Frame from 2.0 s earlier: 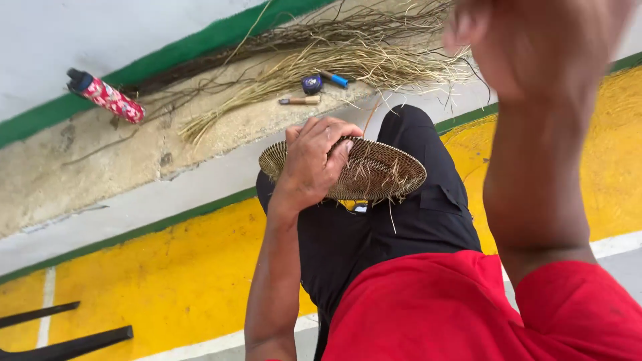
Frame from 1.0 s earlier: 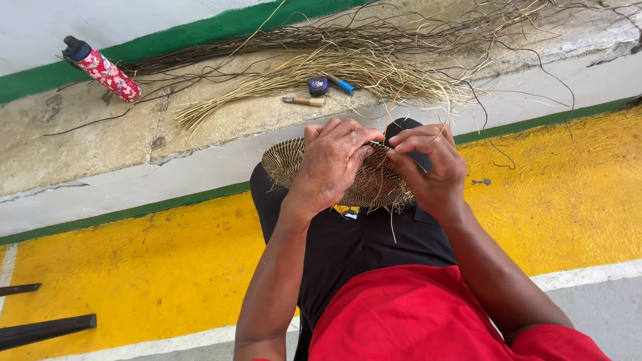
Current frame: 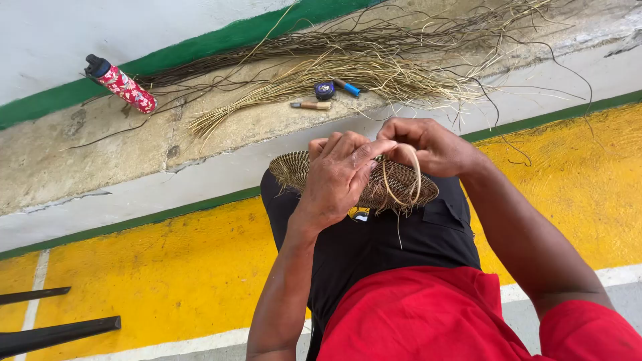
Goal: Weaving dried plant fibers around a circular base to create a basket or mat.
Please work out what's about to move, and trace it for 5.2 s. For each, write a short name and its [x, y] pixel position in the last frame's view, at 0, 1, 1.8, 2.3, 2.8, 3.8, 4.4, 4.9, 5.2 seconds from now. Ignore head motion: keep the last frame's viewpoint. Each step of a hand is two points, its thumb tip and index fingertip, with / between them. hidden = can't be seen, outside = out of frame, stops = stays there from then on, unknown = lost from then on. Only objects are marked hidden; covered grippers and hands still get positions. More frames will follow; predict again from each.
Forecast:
round woven fiber mat: [354, 180] [367, 178] [351, 173] [354, 163] [339, 146] [356, 155] [354, 157] stops
blue-handled awl: [347, 86] [347, 86] [347, 86] [347, 82] [358, 76] [396, 158] [389, 161] [385, 165] [381, 164]
long pale weaving strand: [409, 196] [376, 122] [370, 54] [322, 103] [312, 42] [351, 78] [336, 79] [336, 75] [336, 74]
left hand: [373, 165]/[391, 142] [375, 162]/[389, 153] [360, 149]/[345, 132] [351, 173]/[329, 161] [340, 143]/[326, 127] [365, 149]/[358, 140] [366, 159]/[358, 149] stops
right hand: [388, 147]/[383, 148] [373, 26]/[371, 31] [410, 139]/[393, 141] [351, 84]/[350, 83] [362, 90]/[360, 68] [398, 176]/[384, 157] [391, 179]/[377, 161] [389, 182]/[372, 161] [389, 177]/[372, 162]

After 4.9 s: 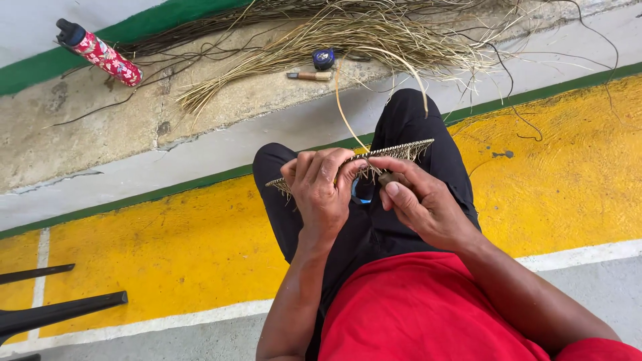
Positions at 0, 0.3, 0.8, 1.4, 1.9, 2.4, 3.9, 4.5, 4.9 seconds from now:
blue-handled awl: [387, 180] [384, 180] [384, 179] [379, 181] [373, 184] [368, 184] [370, 188] [390, 178] [395, 187]
long pale weaving strand: [338, 70] [338, 69] [339, 66] [349, 92] [348, 91] [349, 91] [354, 83] [386, 83] [380, 86]
left hand: [364, 161]/[351, 151] [366, 164]/[356, 151] [359, 161]/[347, 155] [358, 163]/[347, 154] [353, 164]/[340, 156] [346, 164]/[333, 156] [347, 166]/[338, 155] [359, 161]/[348, 155] [359, 160]/[351, 152]
right hand: [391, 187]/[374, 163] [391, 182]/[374, 163] [391, 185]/[372, 162] [383, 188]/[367, 163] [378, 191]/[361, 164] [376, 189]/[357, 163] [377, 177]/[357, 164] [394, 183]/[376, 159] [397, 176]/[372, 158]

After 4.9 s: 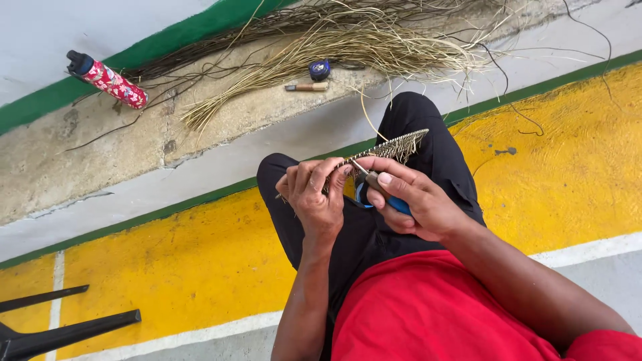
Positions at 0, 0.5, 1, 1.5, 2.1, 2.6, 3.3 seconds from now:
blue-handled awl: [382, 189] [372, 182] [369, 183] [364, 184] stops
long pale weaving strand: [362, 92] [362, 90] [366, 92] [367, 96] [368, 94] [374, 96] [380, 98]
left hand: [349, 165]/[340, 157] [349, 167]/[336, 163] [346, 167]/[335, 162] [338, 169]/[332, 163] stops
right hand: [386, 177]/[361, 162] [375, 185]/[359, 166] [370, 184]/[354, 165] [366, 189]/[351, 166] [362, 192]/[348, 169] stops

